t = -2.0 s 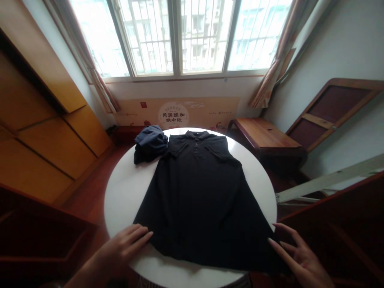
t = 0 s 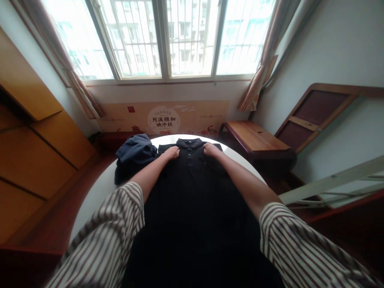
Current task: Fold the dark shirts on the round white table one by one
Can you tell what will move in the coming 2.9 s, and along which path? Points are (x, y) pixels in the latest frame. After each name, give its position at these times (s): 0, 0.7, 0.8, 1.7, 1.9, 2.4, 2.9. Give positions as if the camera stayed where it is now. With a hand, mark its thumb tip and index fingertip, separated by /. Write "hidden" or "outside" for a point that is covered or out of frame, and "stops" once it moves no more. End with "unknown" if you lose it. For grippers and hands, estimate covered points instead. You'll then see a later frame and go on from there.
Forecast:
black polo shirt: (195, 204) (193, 202) (194, 202) (197, 214) (195, 218) stops
left hand: (182, 152)/(180, 149) (180, 151)/(174, 146) (180, 151)/(174, 146) (151, 254)/(159, 239) (130, 255)/(125, 232) (116, 264)/(114, 242) (111, 271)/(113, 252)
right hand: (200, 150)/(202, 147) (201, 147)/(202, 143) (201, 149)/(201, 145) (290, 283)/(298, 262) outside/(291, 260) outside/(291, 268) outside/(284, 269)

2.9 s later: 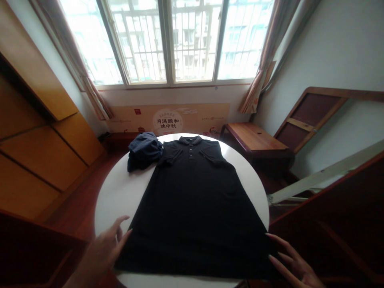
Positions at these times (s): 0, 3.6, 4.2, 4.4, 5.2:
black polo shirt: (194, 198) (222, 196) (220, 196) (219, 195) (224, 198)
right hand: (272, 257)/(264, 235) (211, 142)/(212, 144) (210, 139)/(209, 140) unknown

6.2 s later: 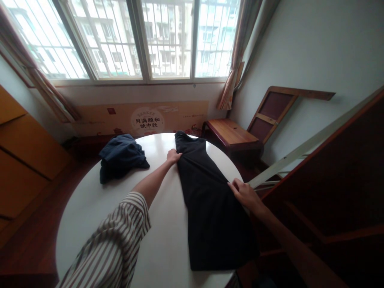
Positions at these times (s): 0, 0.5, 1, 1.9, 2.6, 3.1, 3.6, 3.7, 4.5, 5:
black polo shirt: (211, 198) (198, 194) (196, 193) (190, 206) (191, 204) (189, 202) (190, 196) (189, 196) (192, 201) (193, 207)
left hand: (182, 153)/(178, 153) (173, 152)/(169, 149) (180, 247)/(187, 235) outside (215, 287)/(201, 269) (234, 284)/(228, 272) (233, 267)/(230, 256) (225, 238)/(223, 226) (156, 243)/(172, 243) (169, 263)/(181, 262)
right hand: (229, 184)/(230, 189) (221, 215)/(217, 198) (231, 252)/(221, 225) (245, 273)/(230, 276) (209, 174)/(213, 182) (199, 144)/(201, 143) (195, 142)/(197, 139) (191, 145)/(193, 140) (205, 242)/(192, 218) (235, 276)/(215, 268)

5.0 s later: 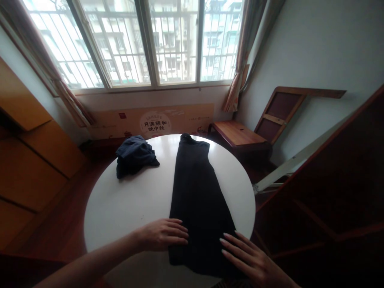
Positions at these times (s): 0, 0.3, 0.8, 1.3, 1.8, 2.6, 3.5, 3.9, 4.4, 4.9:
black polo shirt: (199, 200) (198, 203) (197, 177) (195, 171) (193, 172) (195, 171) (193, 204) (192, 185) (190, 182) (188, 183)
left hand: (179, 246)/(189, 245) (171, 263)/(184, 260) (181, 148)/(181, 153) (180, 146)/(180, 152) (193, 158)/(195, 154) (174, 198)/(180, 189) (166, 242)/(176, 240) (173, 172)/(174, 175) (173, 168)/(170, 168) (185, 182)/(188, 173)
right hand: (240, 263)/(221, 253) outside/(248, 272) (215, 148)/(214, 153) (207, 144)/(207, 147) (185, 183)/(188, 170) (212, 201)/(205, 190) (233, 238)/(218, 235) (208, 169)/(205, 169) (203, 166)/(202, 168) (191, 183)/(189, 172)

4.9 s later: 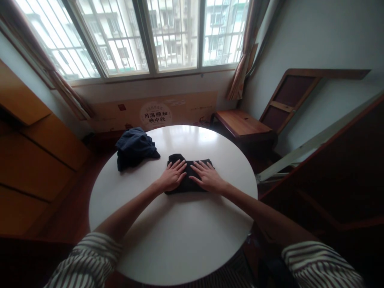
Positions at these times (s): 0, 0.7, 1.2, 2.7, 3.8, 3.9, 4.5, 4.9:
black polo shirt: (190, 175) (194, 174) (177, 165) (179, 172) (181, 177) stops
left hand: (186, 174)/(189, 165) (177, 185)/(183, 180) (167, 129)/(165, 132) (175, 188)/(179, 186) (181, 196)/(182, 190) (185, 197)/(185, 186) (191, 204)/(193, 198) (196, 198)/(198, 194)
right hand: (192, 175)/(191, 164) (188, 193)/(184, 172) (179, 158)/(177, 158) (193, 185)/(187, 184) (163, 161)/(159, 157) (162, 162)/(157, 158) (187, 165)/(188, 167) (204, 189)/(201, 188)

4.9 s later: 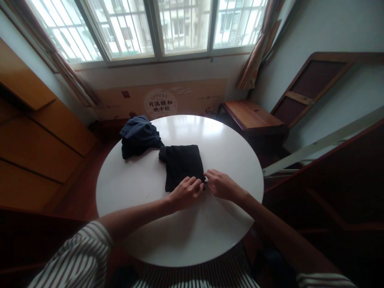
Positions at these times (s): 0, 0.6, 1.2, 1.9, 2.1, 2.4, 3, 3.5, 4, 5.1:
left hand: (200, 189)/(202, 186) (197, 185)/(200, 184) (182, 188)/(185, 187) (171, 178)/(173, 178) (166, 167)/(167, 168) (171, 166)/(172, 168) (167, 157)/(161, 161) (171, 146)/(165, 151) (168, 147)/(167, 150) (170, 170)/(164, 178)
right hand: (209, 181)/(205, 180) (209, 189)/(206, 194) (201, 192)/(204, 189) (196, 190)/(193, 184) (184, 194)/(184, 182) (175, 184)/(177, 187) (170, 202)/(164, 187) (189, 153)/(187, 156) (195, 146)/(197, 150) (169, 148)/(166, 149)

